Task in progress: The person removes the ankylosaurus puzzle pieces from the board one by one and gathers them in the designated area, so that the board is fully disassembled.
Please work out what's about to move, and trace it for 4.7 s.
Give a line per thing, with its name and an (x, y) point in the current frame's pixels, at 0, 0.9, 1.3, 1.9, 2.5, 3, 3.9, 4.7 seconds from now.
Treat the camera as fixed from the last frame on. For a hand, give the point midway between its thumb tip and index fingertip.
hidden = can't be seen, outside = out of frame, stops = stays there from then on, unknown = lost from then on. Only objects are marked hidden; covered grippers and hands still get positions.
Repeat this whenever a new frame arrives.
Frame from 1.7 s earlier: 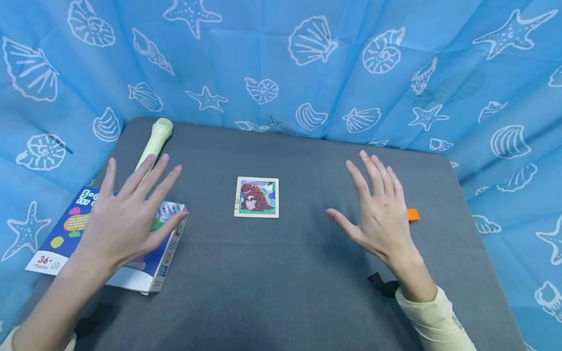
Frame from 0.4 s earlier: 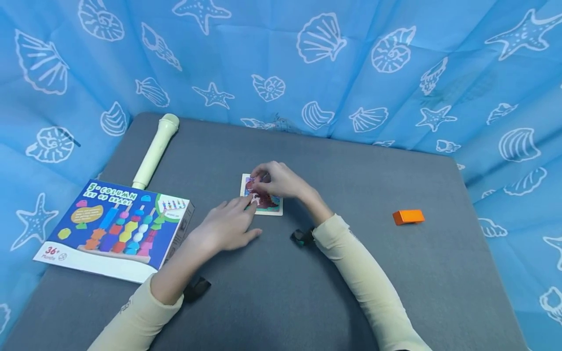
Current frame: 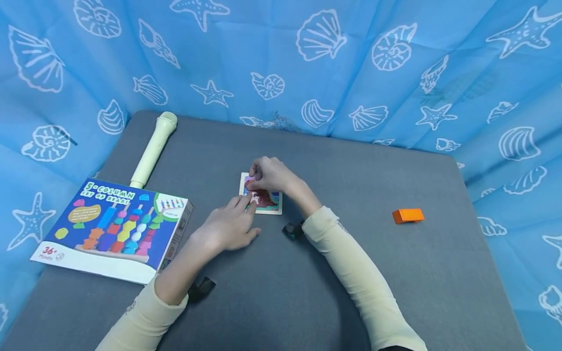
purple and red-brown corner puzzle piece: (249, 181) (250, 181) (249, 181) (249, 181) (250, 181) (250, 181) (264, 175) (303, 173)
right hand: (255, 183) (255, 183) (255, 184) (255, 185) (256, 183) (256, 183) (271, 175) (310, 171)

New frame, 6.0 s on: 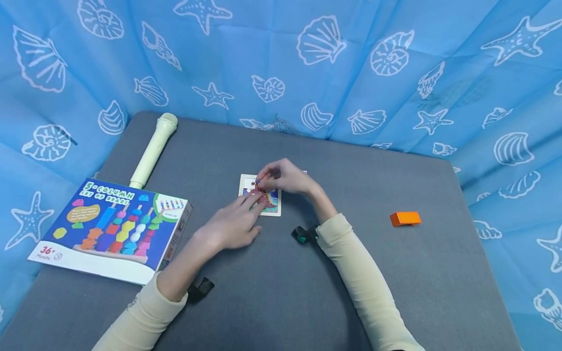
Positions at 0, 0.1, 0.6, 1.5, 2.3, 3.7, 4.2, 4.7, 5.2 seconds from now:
purple and red-brown edge puzzle piece: (260, 183) (260, 184) (260, 182) (263, 181) (311, 175) hidden hidden (322, 178) (322, 178)
right hand: (265, 184) (262, 184) (259, 186) (264, 180) (317, 174) (313, 176) (287, 181) (274, 188) (273, 189)

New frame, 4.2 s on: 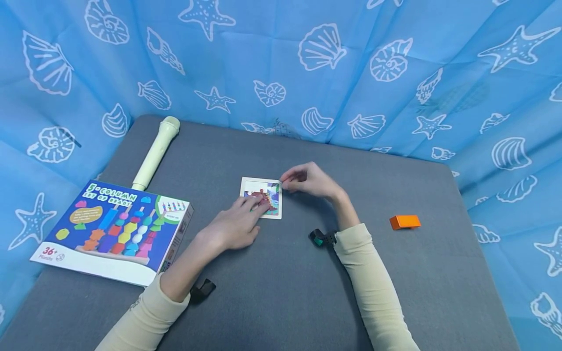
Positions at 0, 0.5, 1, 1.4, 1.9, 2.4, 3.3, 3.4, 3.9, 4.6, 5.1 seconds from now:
purple, green and white corner puzzle piece: (273, 187) (273, 187) (273, 187) (272, 186) (286, 188) (322, 186) (340, 184) stops
right hand: (288, 184) (275, 191) (274, 192) (278, 185) (294, 184) (332, 181) (349, 179) (349, 178) (331, 179) (284, 188) (256, 192)

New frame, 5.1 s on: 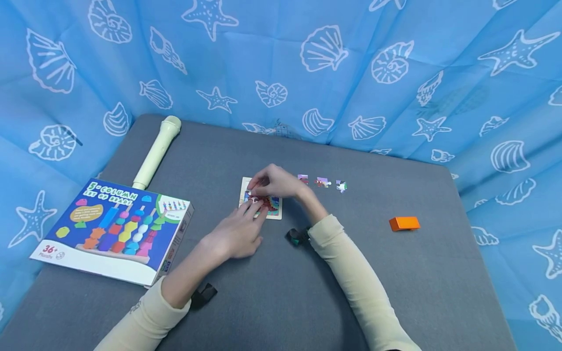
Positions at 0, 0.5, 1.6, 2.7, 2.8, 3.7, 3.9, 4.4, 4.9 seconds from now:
blue and brown dinosaur face puzzle piece: (249, 196) (251, 195) (293, 194) (304, 197) stops
red-brown dinosaur body puzzle piece: (262, 194) (262, 194) (262, 194) (262, 194) (262, 194) (262, 196) (263, 196) (262, 195) (278, 194)
right hand: (256, 192) (253, 194) (298, 189) (309, 191) (306, 191) (268, 193) (268, 193) (268, 192) (287, 190)

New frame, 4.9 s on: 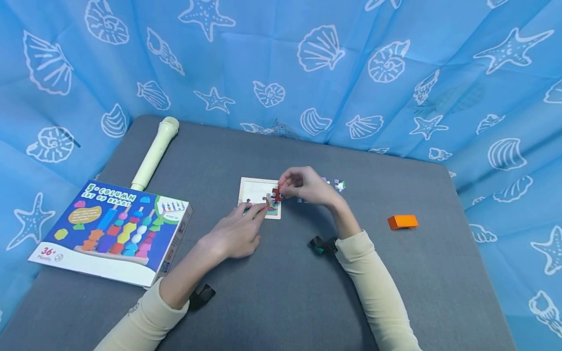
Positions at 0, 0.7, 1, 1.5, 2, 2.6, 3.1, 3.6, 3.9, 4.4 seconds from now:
red-brown dinosaur body puzzle piece: (277, 194) (315, 198) (321, 198) (322, 199) hidden hidden hidden hidden hidden hidden
blue and orange edge puzzle piece: (272, 198) (272, 198) (272, 198) (272, 198) (272, 198) (272, 199) (271, 198) (273, 199) (290, 201) (321, 204)
right hand: (286, 189) (324, 192) (330, 193) (329, 192) (310, 191) (279, 196) (275, 197) (281, 197) (297, 198) (328, 200)

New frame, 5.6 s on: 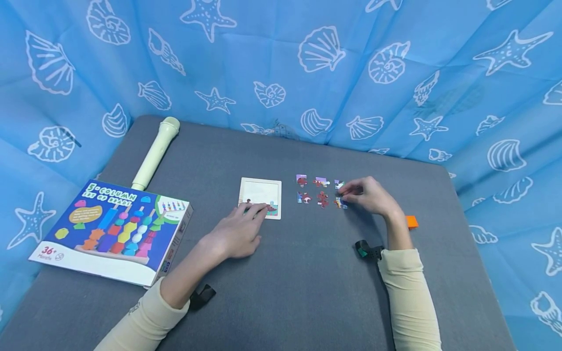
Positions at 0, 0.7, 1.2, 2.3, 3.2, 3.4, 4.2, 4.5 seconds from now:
green and brown corner puzzle piece: (248, 203) (248, 203) (248, 203) (249, 207) (283, 205) (296, 207) (302, 220) (302, 220)
right hand: (347, 196) (308, 197) (276, 199) (255, 202) (293, 198) (305, 202) (311, 215) (311, 211)

